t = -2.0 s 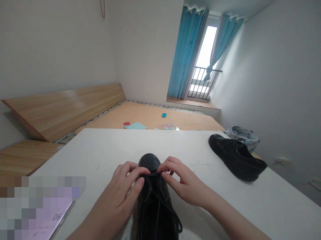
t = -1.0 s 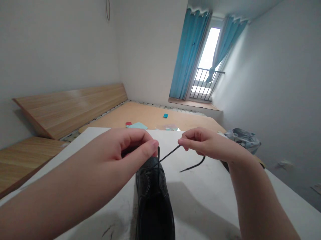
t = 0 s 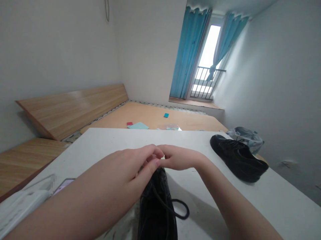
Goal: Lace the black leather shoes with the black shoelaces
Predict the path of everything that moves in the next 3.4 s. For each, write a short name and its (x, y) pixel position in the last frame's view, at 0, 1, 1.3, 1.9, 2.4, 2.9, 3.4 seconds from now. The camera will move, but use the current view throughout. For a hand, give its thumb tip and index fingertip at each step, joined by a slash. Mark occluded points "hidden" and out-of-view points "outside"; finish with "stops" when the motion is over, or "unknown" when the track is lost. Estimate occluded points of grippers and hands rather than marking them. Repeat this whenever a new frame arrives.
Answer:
black shoelace: (168, 201) (205, 156) (190, 140) (164, 163) (163, 170) (161, 158) (175, 156)
left hand: (159, 159)/(159, 165) (181, 180)/(171, 190) (166, 142)/(163, 162) (140, 167)/(139, 168) (129, 164)/(127, 169) (156, 160)/(155, 170) (150, 201)/(151, 184)

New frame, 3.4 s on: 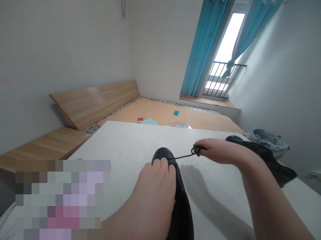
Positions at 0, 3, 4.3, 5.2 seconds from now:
black leather shoe: (179, 200) (173, 206) (175, 217) (181, 216)
black shoelace: (191, 153) (169, 146) (188, 159) (193, 180)
black insole: hidden hidden (172, 163) (173, 176)
left hand: (169, 191)/(169, 176) (166, 184)/(165, 188) (167, 177)/(167, 184) (170, 186)/(169, 184)
right hand: (199, 153)/(197, 158) (187, 163)/(188, 168) (176, 201)/(167, 206) (190, 177)/(190, 176)

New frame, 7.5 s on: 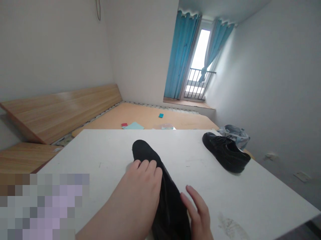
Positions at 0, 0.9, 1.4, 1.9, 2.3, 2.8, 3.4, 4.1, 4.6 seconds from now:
black leather shoe: (168, 212) (105, 137) (103, 134) stops
black leather shoe: (226, 153) (226, 153) (226, 153) (225, 152) (207, 172) (159, 199) (161, 203) (161, 198) (160, 200)
black shoelace: (224, 139) (224, 139) (224, 139) (224, 139) (224, 139) (224, 139) (164, 158) (173, 156) (166, 158)
black insole: (160, 173) (95, 125) (91, 122) stops
right hand: (177, 220)/(186, 190) (118, 145)/(128, 135) (143, 152)/(146, 137) (234, 157)/(237, 156) (220, 184)/(222, 188) (156, 223)/(160, 219) (159, 155)/(162, 161) (205, 132)/(202, 143) (168, 165)/(166, 162)

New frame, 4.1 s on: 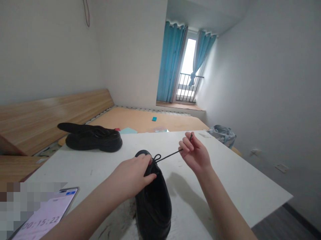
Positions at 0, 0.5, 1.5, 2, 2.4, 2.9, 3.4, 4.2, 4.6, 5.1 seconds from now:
black leather shoe: (153, 197) (152, 199) (139, 203) (139, 200) (138, 203) (148, 196) (151, 193) (148, 199) (147, 198) (148, 195)
black shoelace: (166, 157) (158, 160) (146, 159) (162, 168) (152, 171) (155, 165) (162, 161) (160, 175) (158, 173) (163, 152)
left hand: (153, 175)/(149, 170) (147, 174)/(149, 173) (148, 141)/(149, 146) (145, 160)/(141, 158) (146, 178)/(152, 172) (152, 171)/(152, 171) (159, 151)/(156, 163) (152, 166)/(155, 171) (153, 166)/(152, 168) (155, 153)/(151, 168)
right hand: (189, 133)/(187, 142) (158, 165)/(157, 162) (156, 179)/(154, 173) (176, 141)/(177, 155) (152, 187)/(149, 165) (161, 182)/(161, 170) (161, 163)/(163, 164) (161, 173)/(163, 174) (156, 161)/(156, 162) (170, 146)/(173, 159)

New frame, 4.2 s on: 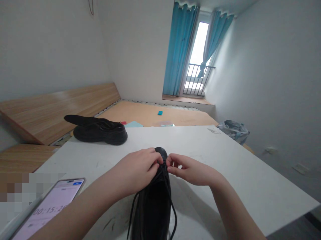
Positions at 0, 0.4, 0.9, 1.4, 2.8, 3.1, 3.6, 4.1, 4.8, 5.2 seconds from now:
black leather shoe: (153, 199) (152, 199) (152, 198) (152, 197) (152, 197) (152, 197) (152, 197) (155, 186) (150, 193) (151, 196)
black shoelace: (166, 171) (163, 168) (169, 147) (160, 149) (162, 156) (165, 150) (177, 142) (156, 178) (169, 151) (169, 151)
left hand: (157, 163)/(161, 168) (158, 162)/(157, 165) (161, 149)/(157, 165) (154, 130)/(155, 154) (158, 131)/(145, 148) (154, 129)/(150, 150) (176, 166)/(174, 208) (156, 161)/(162, 160) (150, 157)/(152, 150) (142, 148)/(138, 159)
right hand: (167, 170)/(169, 172) (162, 157)/(162, 159) (179, 142)/(182, 157) (177, 151)/(171, 167) (171, 144)/(172, 155) (174, 144)/(176, 147) (196, 134)/(186, 139) (156, 217)/(135, 217) (187, 152)/(189, 158) (197, 158)/(196, 164)

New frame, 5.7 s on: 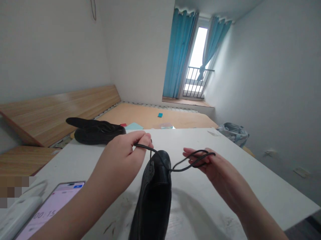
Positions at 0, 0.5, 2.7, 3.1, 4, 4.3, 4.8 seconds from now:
black leather shoe: (153, 199) (153, 199) (149, 222) (153, 213) (152, 226) (151, 231) (151, 232)
black shoelace: (173, 167) (145, 148) (195, 186) stops
black insole: hidden hidden hidden (188, 189) (169, 200) (165, 198) (166, 194)
left hand: (150, 135)/(149, 151) (143, 133)/(142, 147) (145, 178)/(155, 173) (150, 185)/(153, 182) unknown
right hand: (206, 151)/(196, 156) (149, 150)/(146, 151) unknown

